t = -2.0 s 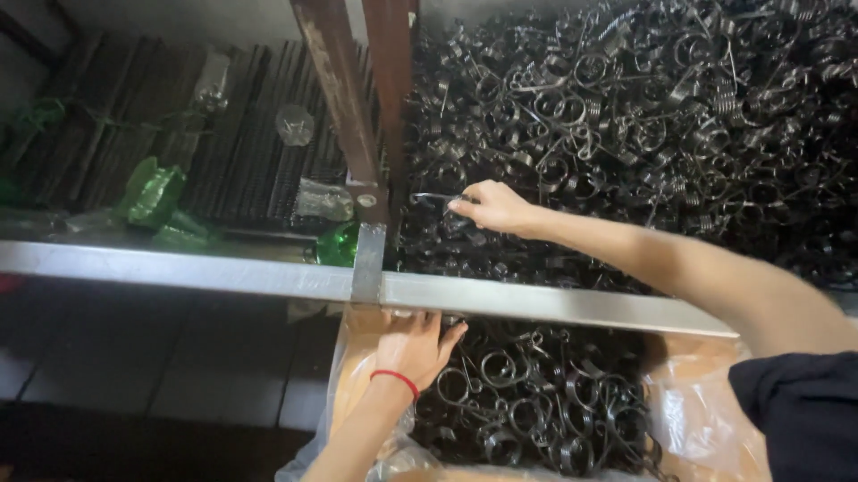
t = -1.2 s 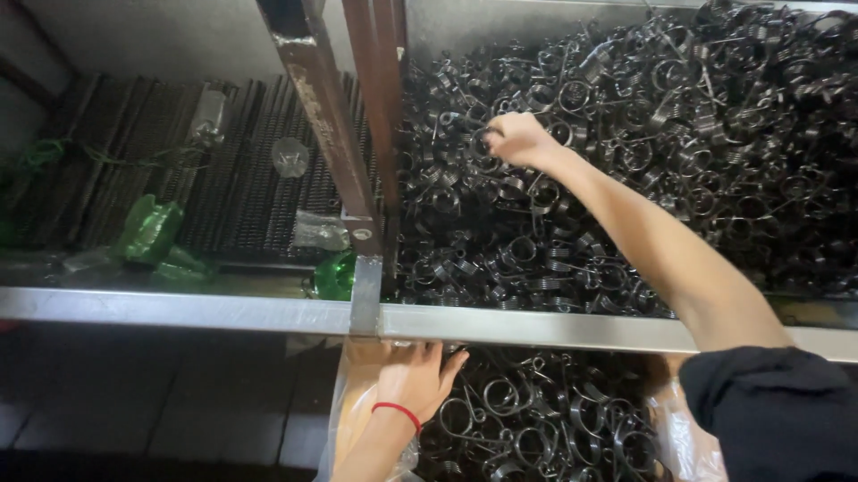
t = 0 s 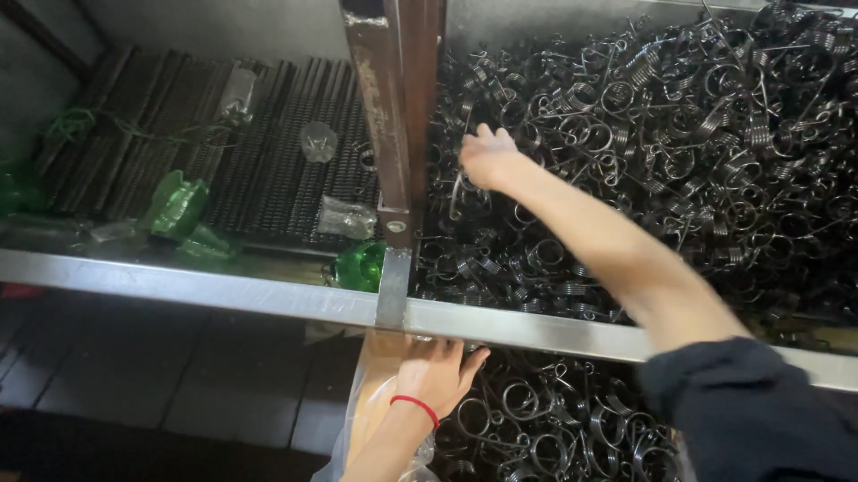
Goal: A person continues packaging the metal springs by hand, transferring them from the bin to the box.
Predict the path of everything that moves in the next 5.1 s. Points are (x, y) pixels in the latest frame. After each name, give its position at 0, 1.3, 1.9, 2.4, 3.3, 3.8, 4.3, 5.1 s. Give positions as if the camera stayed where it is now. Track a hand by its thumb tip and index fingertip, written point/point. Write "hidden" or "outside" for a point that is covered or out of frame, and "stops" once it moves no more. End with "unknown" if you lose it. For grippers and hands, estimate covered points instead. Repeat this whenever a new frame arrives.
metal torsion spring: (465, 167) hidden (589, 202) (681, 282) (632, 410) (563, 428) (579, 403) (573, 203)
left hand: (487, 355)/(455, 349) (478, 337)/(451, 328) (481, 332)/(454, 322) (515, 354)/(518, 341) (504, 374)/(505, 377) (473, 396)/(480, 381) (493, 390)/(491, 383) (492, 318)/(481, 311)
right hand: (482, 175)/(473, 168) (575, 144)/(572, 146) (605, 206)/(586, 200) (693, 282)/(659, 283) (631, 419)/(613, 399) (558, 427)/(549, 402) (578, 397)/(573, 395) (590, 200)/(570, 205)

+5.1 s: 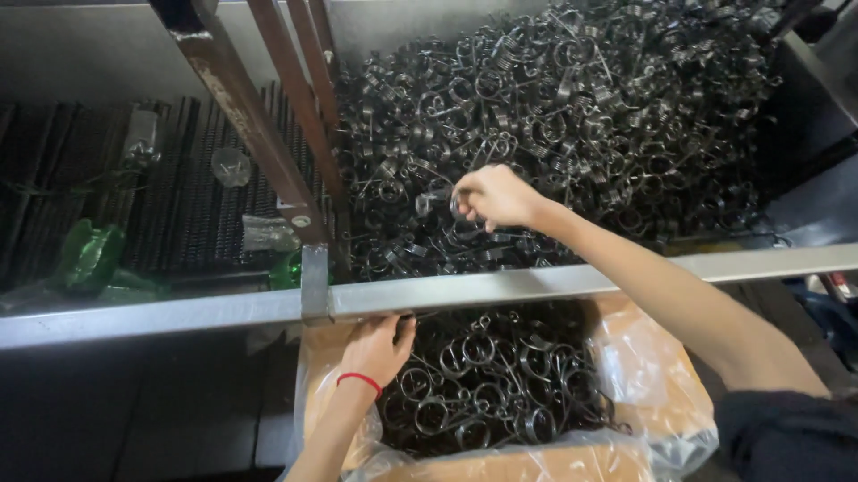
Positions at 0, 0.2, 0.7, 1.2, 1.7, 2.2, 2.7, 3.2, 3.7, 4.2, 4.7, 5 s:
metal torsion spring: (459, 204) (456, 223) hidden hidden hidden hidden hidden hidden hidden hidden hidden hidden
metal torsion spring: hidden hidden hidden hidden (488, 388) (537, 410) (580, 418) hidden hidden hidden hidden hidden
metal torsion spring: hidden hidden hidden hidden hidden hidden hidden hidden (418, 247) (422, 244) (429, 197) (471, 163)
left hand: (412, 325)/(404, 320) (411, 322)/(394, 331) (412, 325)/(391, 334) (410, 329)/(389, 339) (405, 329)/(392, 340) (406, 331)/(394, 337) (414, 333)/(400, 338) (417, 332)/(397, 337) (414, 325)/(393, 337) (412, 328)/(396, 332) (417, 329)/(405, 326) (423, 329)/(413, 324)
right hand: (471, 198)/(457, 205) (463, 222)/(460, 225) (461, 214)/(462, 219) (593, 60)/(612, 75) (494, 397)/(500, 416) (531, 417)/(546, 446) (559, 425)/(568, 418) (472, 232)/(472, 224) (413, 266)/(417, 237) (425, 256)/(419, 249) (425, 189)/(430, 193) (470, 146)/(454, 142)

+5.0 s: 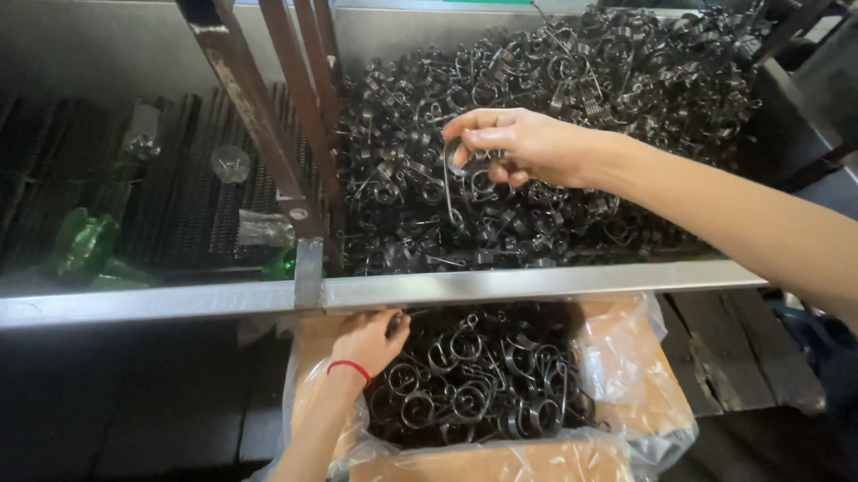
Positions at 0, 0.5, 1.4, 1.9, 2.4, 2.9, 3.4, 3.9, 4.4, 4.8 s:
metal torsion spring: (463, 161) (415, 400) hidden hidden hidden hidden hidden hidden hidden hidden
metal torsion spring: hidden hidden (377, 244) (398, 312) (386, 370) hidden hidden hidden hidden hidden
left hand: (412, 328)/(402, 324) (393, 307)/(382, 309) (388, 310)/(370, 323) (373, 310)/(367, 314) (368, 295)/(361, 304) (377, 304)/(367, 319) (393, 330)/(377, 322) (393, 327)/(374, 323) (390, 321)/(374, 327) (389, 321)/(373, 326)
right hand: (463, 144)/(447, 141) (441, 426)/(418, 421) (382, 249)/(385, 239) (427, 310)/(423, 316) (399, 374)/(399, 377) (402, 352)/(386, 355) (370, 258)/(380, 258) (367, 229)/(383, 226) (368, 267)/(374, 249) (371, 246)/(376, 235)

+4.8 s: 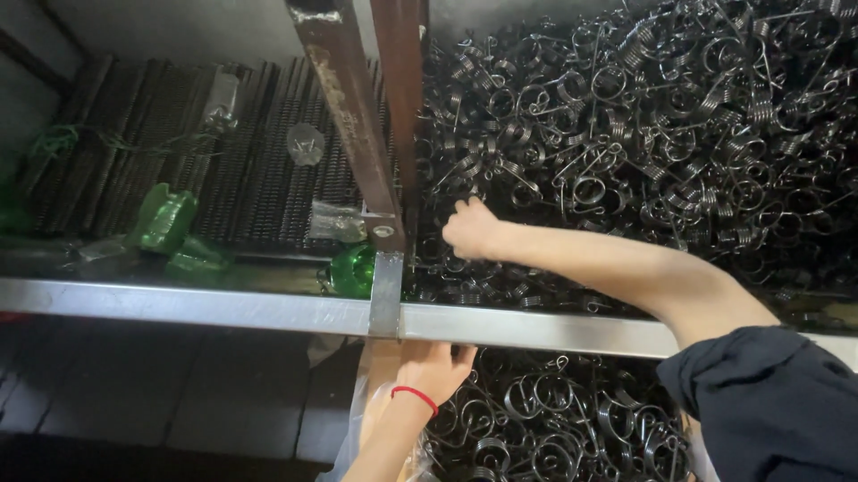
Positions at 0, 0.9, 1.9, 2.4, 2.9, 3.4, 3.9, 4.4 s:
metal torsion spring: hidden (489, 256) (501, 365) (485, 403) hidden hidden hidden hidden
metal torsion spring: hidden hidden hidden hidden hidden hidden (513, 278) (526, 222)
left hand: (472, 344)/(452, 345) (473, 348)/(455, 351) (455, 329)/(444, 334) (460, 332)/(446, 338) (469, 340)/(452, 333) (482, 363)/(461, 367) (473, 356)/(453, 344) (470, 366)/(451, 361)
right hand: (454, 250)/(460, 237) (499, 279)/(499, 265) (506, 385)/(505, 385) (486, 429)/(489, 416) (506, 392)/(487, 388) (524, 286)/(536, 277) (510, 314)/(514, 272) (529, 245)/(534, 245)

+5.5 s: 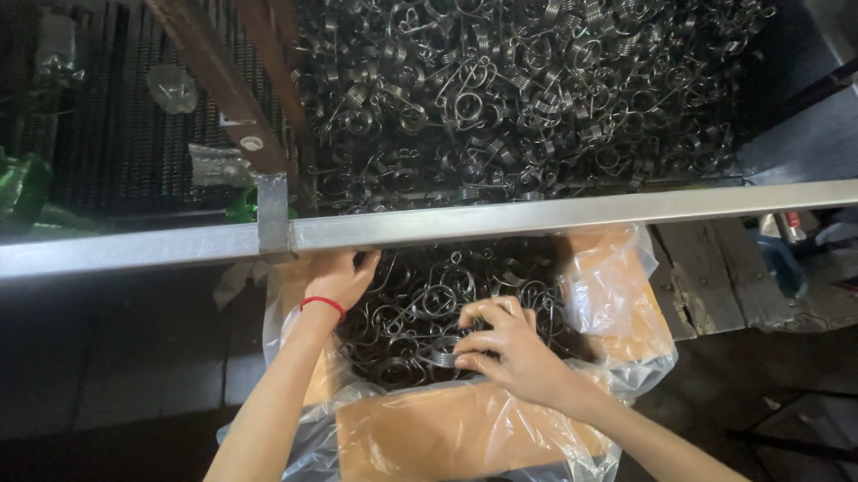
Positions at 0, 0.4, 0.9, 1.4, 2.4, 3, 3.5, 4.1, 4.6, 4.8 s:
metal torsion spring: (446, 351) (507, 269) hidden hidden hidden hidden hidden hidden hidden hidden
metal torsion spring: hidden hidden hidden hidden (482, 155) (520, 117) (518, 133) (560, 119) (581, 180) (589, 213)
metal torsion spring: hidden hidden hidden hidden hidden (487, 141) (496, 162) (489, 158) (498, 221) (493, 244)
left hand: (380, 258)/(366, 255) (380, 257)/(366, 254) (381, 259)/(366, 258) (378, 268)/(364, 269) (372, 270)/(353, 268) (377, 267)/(361, 270) (377, 266)/(362, 272) (392, 270)/(386, 278) (502, 253)/(488, 245) (498, 269)/(488, 263)
right hand: (458, 364)/(456, 357) (514, 276)/(507, 272) (510, 268)/(505, 263) (465, 205)/(451, 178) (487, 144)/(474, 142) (533, 109)/(510, 100) (527, 132)/(507, 114) (541, 117)/(522, 83) (550, 176)/(531, 130) (564, 205)/(534, 154)

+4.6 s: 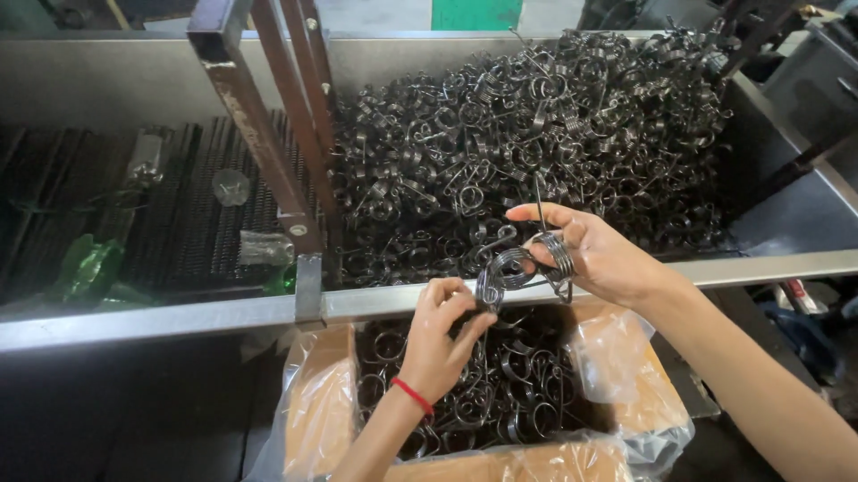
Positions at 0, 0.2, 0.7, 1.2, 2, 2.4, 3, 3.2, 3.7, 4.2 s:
metal torsion spring: (554, 256) (563, 283) (541, 325) (526, 345) (536, 330) (536, 315) (543, 314) hidden hidden hidden
metal torsion spring: (489, 291) (485, 310) (488, 342) (485, 348) (400, 337) (424, 338) (435, 342) (438, 342) (462, 335) (517, 341)
left hand: (494, 318)/(482, 312) (490, 332)/(482, 327) (486, 362)/(473, 364) (467, 367)/(476, 364) (408, 348)/(403, 349) (431, 353)/(422, 352) (442, 358)/(433, 356) (446, 359)/(437, 358) (470, 359)/(460, 355) (505, 363)/(517, 344)
right hand: (527, 253)/(512, 217) (540, 276)/(515, 236) (549, 326)/(501, 268) (539, 354)/(492, 295) (542, 326)/(532, 314) (537, 314)/(535, 302) (546, 305)/(544, 310) (557, 304)/(553, 314) (534, 337)/(528, 316) (580, 342)/(584, 323)

